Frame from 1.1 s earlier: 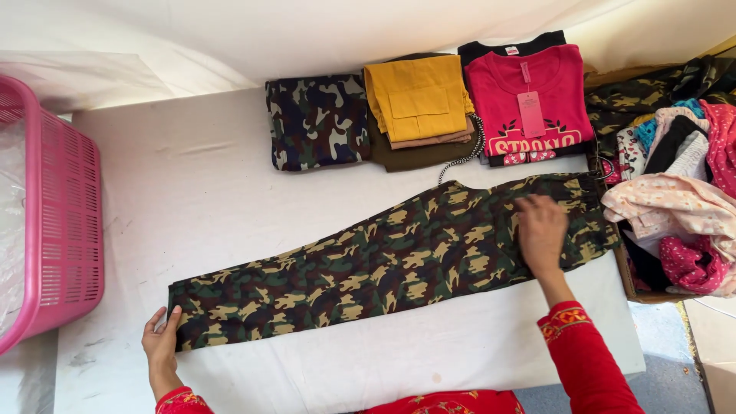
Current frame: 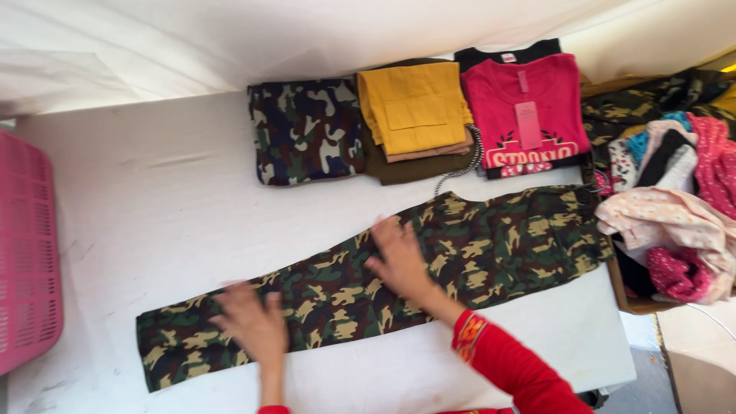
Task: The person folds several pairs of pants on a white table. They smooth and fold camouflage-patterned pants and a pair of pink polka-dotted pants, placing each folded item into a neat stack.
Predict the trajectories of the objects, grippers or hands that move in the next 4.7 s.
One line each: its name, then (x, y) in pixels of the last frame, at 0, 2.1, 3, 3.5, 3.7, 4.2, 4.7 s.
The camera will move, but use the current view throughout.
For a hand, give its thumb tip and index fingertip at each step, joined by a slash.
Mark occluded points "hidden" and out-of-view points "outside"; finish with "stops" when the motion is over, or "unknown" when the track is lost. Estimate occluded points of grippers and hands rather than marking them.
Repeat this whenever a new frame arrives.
green camouflage pants: (403, 274) (385, 256) (395, 262) (408, 259) (409, 266) (409, 266) (421, 261)
right hand: (367, 264)/(375, 223) (593, 243)/(599, 245) (576, 274)/(581, 260) (614, 271)/(612, 263) (545, 274)/(564, 251) (496, 279)/(515, 249) (493, 279)/(515, 251)

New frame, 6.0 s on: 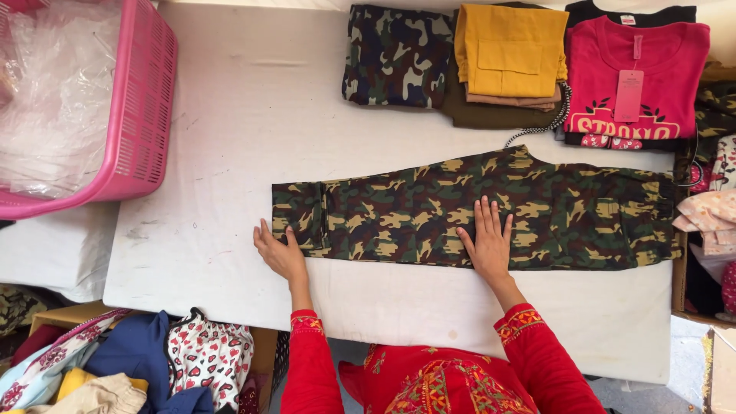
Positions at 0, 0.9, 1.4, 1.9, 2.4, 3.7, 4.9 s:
green camouflage pants: (477, 213) (518, 206) (513, 205) (513, 210) (547, 213) (474, 211) (473, 214)
left hand: (289, 226)/(266, 219) (397, 237)/(384, 217) (400, 240)/(385, 217) (382, 222)/(366, 210) (486, 240)/(486, 216) (489, 241)/(475, 204) (437, 226)/(411, 211)
right hand: (458, 229)/(479, 200) (392, 191)/(393, 186) (386, 203)/(398, 173) (406, 209)/(414, 186) (510, 202)/(506, 193) (474, 201)/(460, 193) (532, 223)/(563, 214)

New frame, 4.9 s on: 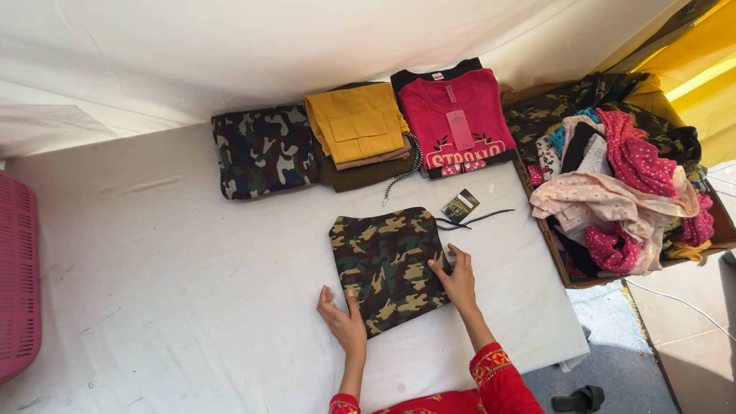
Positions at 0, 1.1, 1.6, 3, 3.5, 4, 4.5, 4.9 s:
green camouflage pants: (389, 268) (391, 268) (382, 275) (260, 147) (259, 153) (266, 150) stops
left hand: (352, 292)/(326, 287) (377, 305)/(368, 305) (362, 301)/(344, 288) (273, 165)/(236, 138) (294, 163)/(269, 142) (294, 165)/(270, 141) (345, 290)/(326, 268) (363, 320)/(344, 295)
right hand: (429, 259)/(451, 243) (413, 297)/(404, 294) (430, 281)/(423, 278) (311, 182)/(335, 181) (275, 136)/(289, 113) (284, 153)/(290, 132) (388, 292)/(392, 264) (397, 295)/(405, 267)

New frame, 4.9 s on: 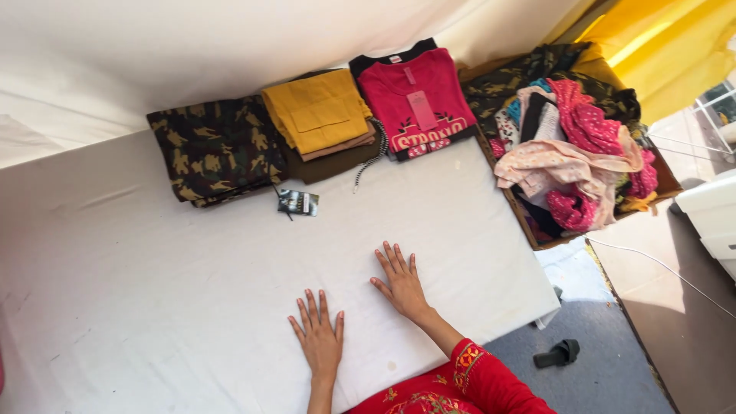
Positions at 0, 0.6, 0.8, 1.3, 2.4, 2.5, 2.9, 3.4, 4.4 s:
green camouflage pants: (523, 78) (523, 78) (523, 78) (537, 76) (440, 181) (398, 213) (400, 208) (349, 255) (335, 284)
left hand: (343, 313)/(321, 291) (409, 299)/(386, 280) (463, 312)/(453, 282) (448, 293)/(445, 278) (422, 287)/(405, 275) (401, 294)/(391, 286) (365, 279)/(366, 272) (205, 406)/outside (193, 405)/outside
right hand: (374, 282)/(378, 253) (474, 291)/(463, 271) (506, 261)/(498, 248) (626, 120)/(628, 115) (541, 305)/(516, 293) (516, 344)/(480, 318) (469, 348)/(453, 313) (425, 261)/(420, 234) (458, 313)/(461, 286)

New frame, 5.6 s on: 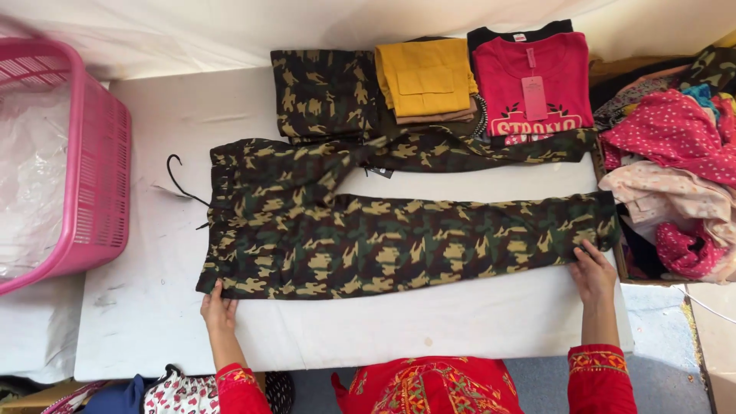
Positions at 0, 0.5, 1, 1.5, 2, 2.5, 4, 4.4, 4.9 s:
green camouflage pants: (368, 224) (365, 230) (368, 223) (370, 226) (353, 239) (335, 241) (362, 240) (370, 262) (361, 257)
left hand: (217, 278)/(215, 278) (210, 287)/(199, 294) (240, 163)/(238, 149) (224, 203)/(197, 205) unknown
right hand: (578, 250)/(584, 236) (582, 260)/(597, 252) (543, 123)/(547, 124) (566, 164)/(585, 152) (605, 257)/(620, 259) (574, 262)/(585, 271) (583, 174)/(583, 173) (578, 207)/(577, 203) (554, 193)/(546, 182)

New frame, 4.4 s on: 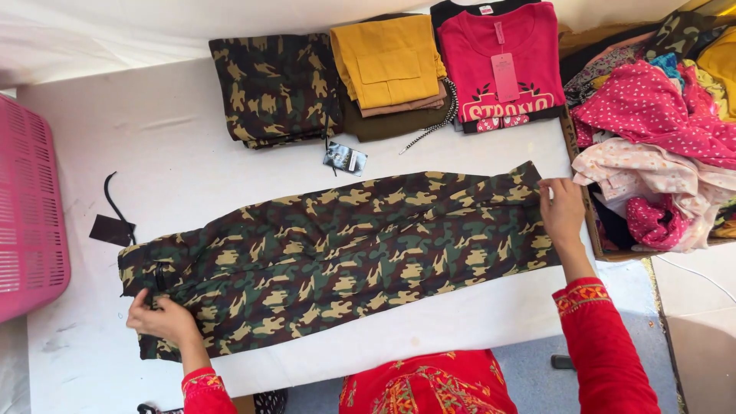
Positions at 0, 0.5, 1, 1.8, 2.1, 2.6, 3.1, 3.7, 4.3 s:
green camouflage pants: (339, 259) (329, 254) (343, 267) (338, 265) (338, 266) (329, 262) (337, 254) (360, 228) (365, 244)
left hand: (166, 295)/(151, 288) (128, 279)/(132, 290) (150, 346)/(155, 354) (144, 342)/(143, 344) (130, 332)/(140, 327) (107, 326)/(114, 319) (84, 272)/(70, 265) (150, 300)/(115, 305) (166, 294)/(159, 307)
right hand: (543, 187)/(542, 183) (520, 174)/(511, 164) (564, 248)/(558, 238) (571, 238)/(590, 241) (555, 218)/(554, 220) (563, 229)/(562, 230) (598, 165)/(597, 162) (588, 213)/(589, 211) (574, 206)/(591, 208)

